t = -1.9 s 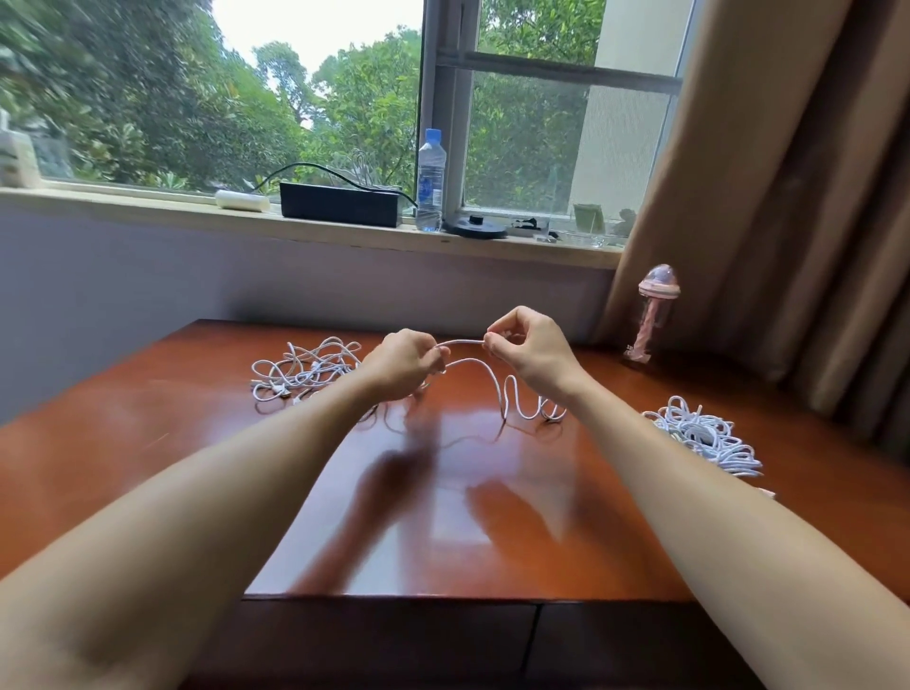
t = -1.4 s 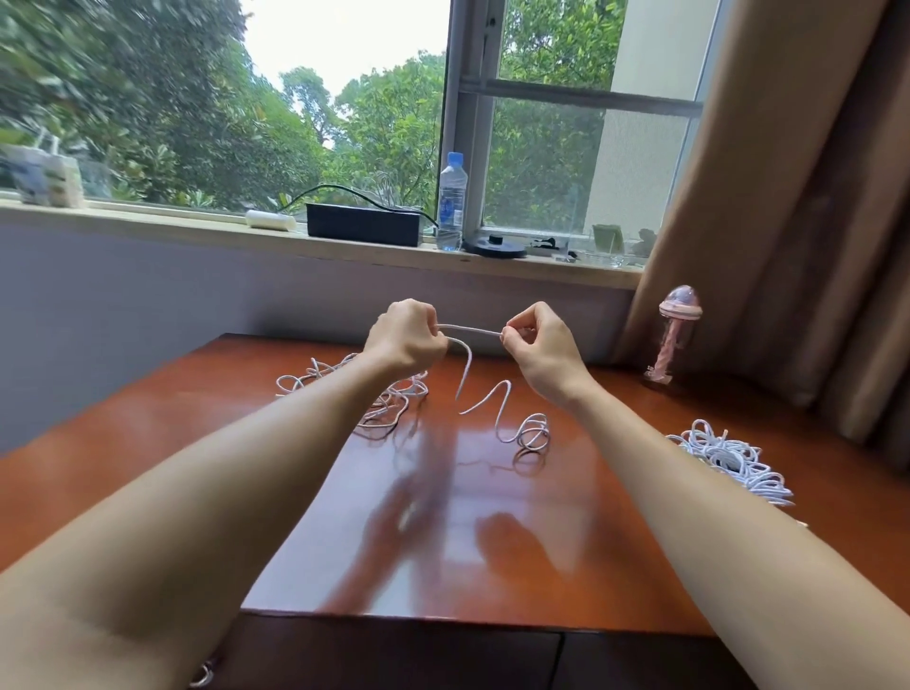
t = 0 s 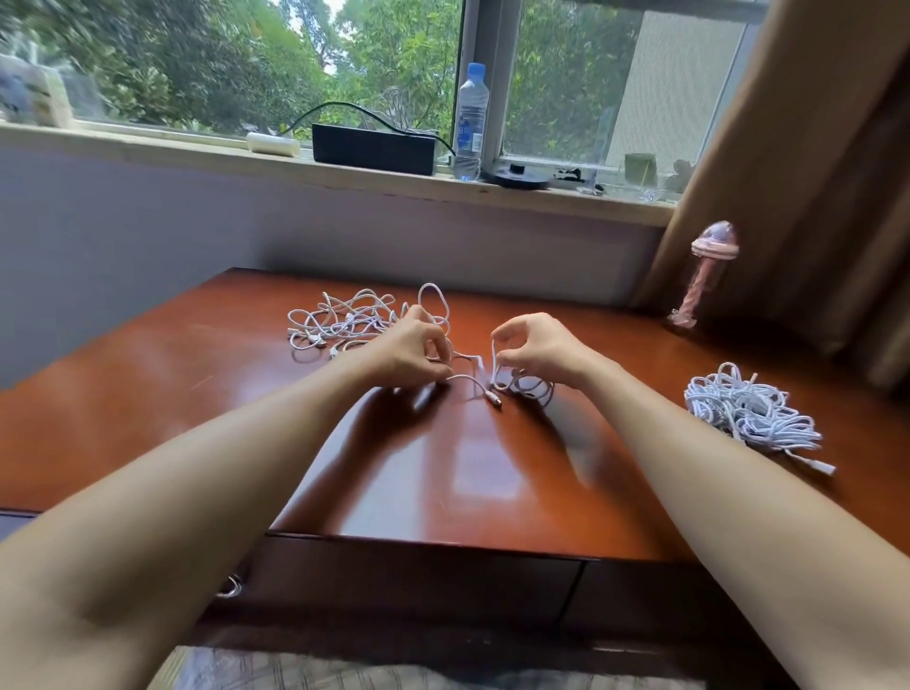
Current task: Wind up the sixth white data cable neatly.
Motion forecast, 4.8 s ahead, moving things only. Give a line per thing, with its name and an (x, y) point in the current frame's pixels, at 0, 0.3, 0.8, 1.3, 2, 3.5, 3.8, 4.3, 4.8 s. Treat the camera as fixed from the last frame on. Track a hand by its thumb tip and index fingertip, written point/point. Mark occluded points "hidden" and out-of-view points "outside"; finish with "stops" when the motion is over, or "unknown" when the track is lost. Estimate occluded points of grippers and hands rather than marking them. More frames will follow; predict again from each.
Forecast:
white data cable: (483, 370) (488, 323) (519, 295) (498, 284) (517, 264) (512, 222) (488, 273) (455, 306) (462, 327)
left hand: (447, 373)/(447, 366) (449, 362)/(435, 354) (486, 294)/(485, 300) (493, 246)/(491, 218) (473, 276)/(465, 289) (450, 186)/(439, 199) (428, 270)/(421, 250) (452, 301)/(456, 279) (454, 312)/(460, 311)
right hand: (505, 356)/(493, 343) (534, 310)/(522, 294) (538, 250)/(535, 234) (491, 247)/(488, 256) (528, 254)/(517, 256) (542, 220)/(531, 224) (501, 243)/(491, 274) (473, 275)/(455, 270) (482, 282)/(477, 281)

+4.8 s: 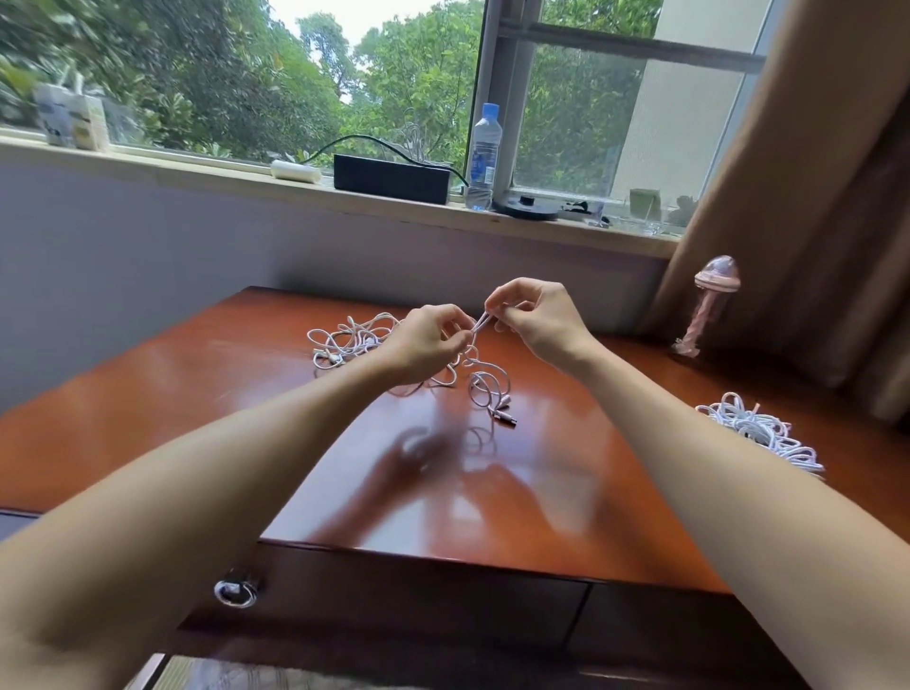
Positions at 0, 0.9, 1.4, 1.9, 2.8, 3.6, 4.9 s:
white data cable: (473, 350) (500, 325) (493, 345) (465, 351) (465, 366) stops
left hand: (466, 336)/(472, 335) (476, 321)/(469, 319) (491, 350)/(491, 354) (448, 340)/(455, 345) (434, 340)/(443, 348) (456, 351)/(441, 353) (449, 354)/(448, 359)
right hand: (494, 308)/(489, 307) (521, 299)/(522, 280) (505, 288)/(508, 282) (481, 353)/(480, 335) (499, 368)/(490, 358) (524, 356)/(525, 343) (505, 355)/(487, 372)

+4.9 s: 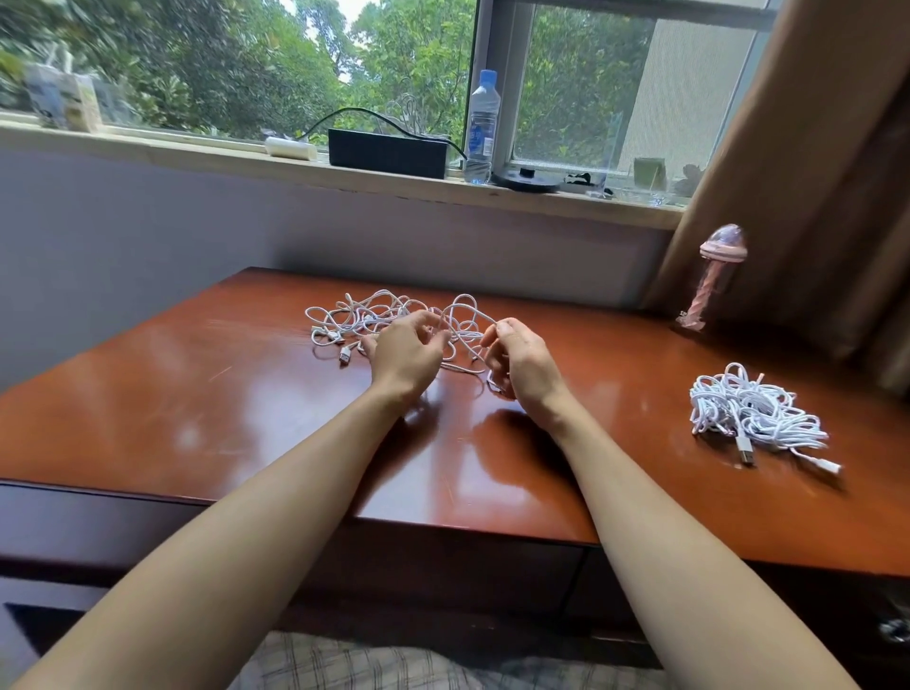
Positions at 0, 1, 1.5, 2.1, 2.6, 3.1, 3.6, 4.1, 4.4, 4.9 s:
white data cable: (464, 339) (486, 351) (490, 368) (492, 369) (497, 375) (482, 361) (466, 339) (437, 342) (441, 334) (466, 338)
left hand: (447, 328)/(446, 332) (482, 352)/(488, 345) (485, 347)/(480, 349) (492, 346)/(485, 356) (498, 354)/(497, 361) (470, 316)/(485, 323) (439, 284)/(466, 288) (414, 286)/(408, 259) (420, 290)/(416, 251) (444, 317)/(458, 318)
right hand: (503, 328)/(485, 344) (493, 331)/(488, 327) (484, 337)/(486, 333) (496, 333)/(485, 332) (498, 337)/(484, 334) (478, 348)/(480, 320) (464, 341)/(454, 350) (447, 374)/(440, 366) (450, 373)/(446, 348) (482, 342)/(478, 336)

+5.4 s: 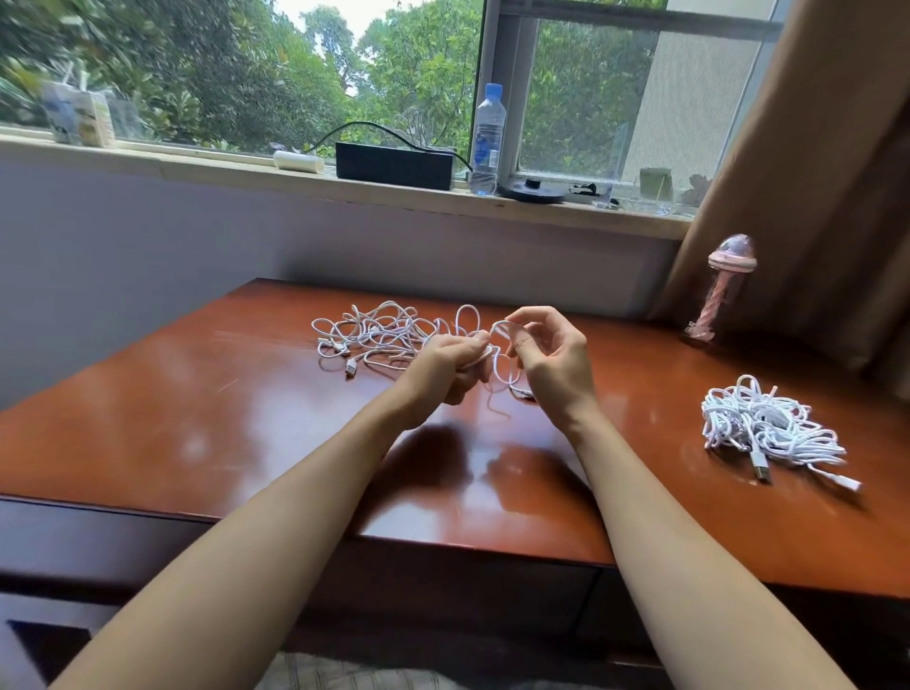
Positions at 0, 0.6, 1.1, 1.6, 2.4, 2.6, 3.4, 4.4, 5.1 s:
white data cable: (495, 349) (456, 322) (446, 340) (453, 324) (476, 357) (481, 358) (449, 332) stops
left hand: (487, 332)/(481, 378) (444, 296)/(488, 298) (417, 290)/(441, 300) (462, 310)/(477, 341) (478, 324)/(477, 384) (475, 342)/(476, 374) (440, 295)/(468, 287) (465, 365)/(468, 300) (456, 326)/(442, 346)
right hand: (512, 329)/(509, 327) (484, 353)/(470, 350) (461, 383)/(475, 401) (478, 378)/(478, 385) (497, 350)/(497, 352) (497, 338)/(498, 346) (514, 344)/(510, 334) (485, 358)/(478, 356) (472, 373)/(474, 357)

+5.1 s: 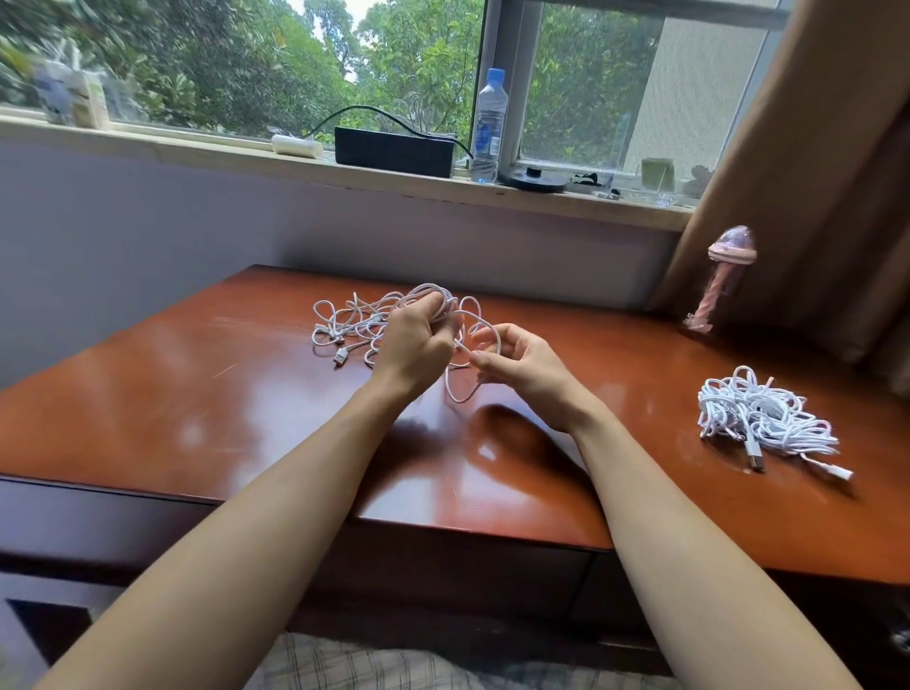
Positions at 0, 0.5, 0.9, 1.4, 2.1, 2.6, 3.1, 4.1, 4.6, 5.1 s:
white data cable: (449, 316) (459, 318) (484, 331) (455, 324) (446, 311) (453, 315) (435, 289) (463, 330) (445, 316) (434, 301)
left hand: (455, 314)/(441, 333) (466, 329)/(443, 353) (490, 330)/(491, 365) (446, 289)/(483, 297) (459, 349)/(468, 321) (464, 339)/(454, 339) (447, 299)/(446, 308) (468, 308)/(491, 321) (430, 283)/(456, 284) (463, 346)/(435, 276)
right hand: (471, 360)/(473, 344) (525, 302)/(516, 300) (531, 299)/(522, 299) (476, 359)/(468, 358) (488, 358)/(475, 353) (484, 341)/(482, 339) (489, 323)/(482, 336) (493, 335)/(490, 335) (469, 379)/(453, 366) (489, 362)/(486, 377)

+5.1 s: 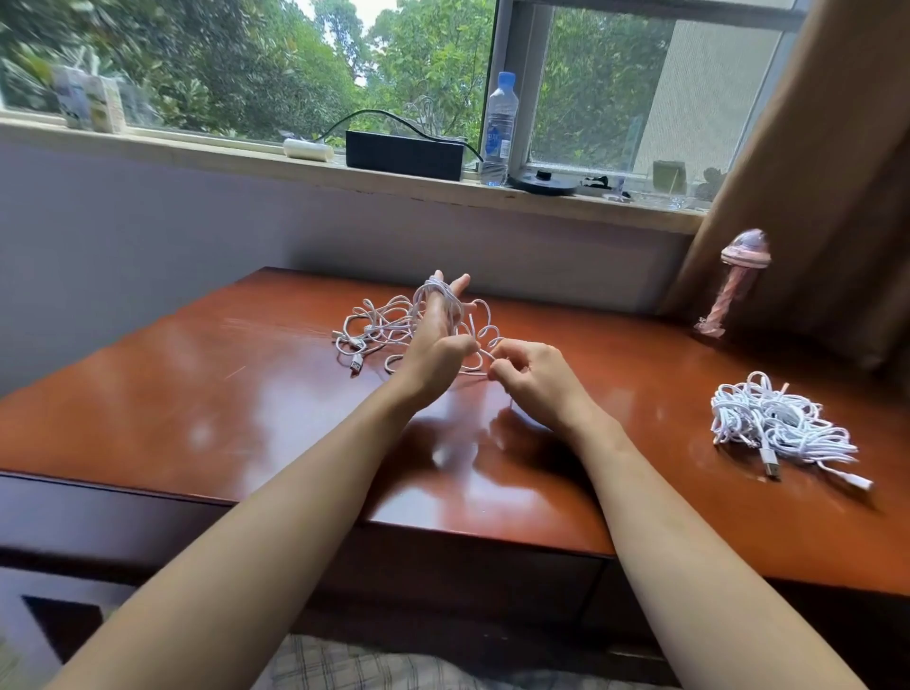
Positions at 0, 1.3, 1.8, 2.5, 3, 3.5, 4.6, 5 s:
white data cable: (444, 304) (469, 325) (461, 314) (468, 330) (464, 328) stops
left hand: (473, 349)/(444, 279) (490, 336)/(462, 352) (480, 311)/(456, 341) (496, 328)/(472, 361) (491, 323)/(473, 353) (491, 323)/(462, 358) (492, 322)/(470, 352) (491, 318)/(473, 350)
right hand: (499, 365)/(496, 381) (506, 330)/(519, 341) (529, 316)/(529, 298) (540, 313)/(538, 308) (534, 312)/(562, 281) (536, 307)/(564, 282) (521, 323)/(531, 312) (511, 330)/(519, 314)

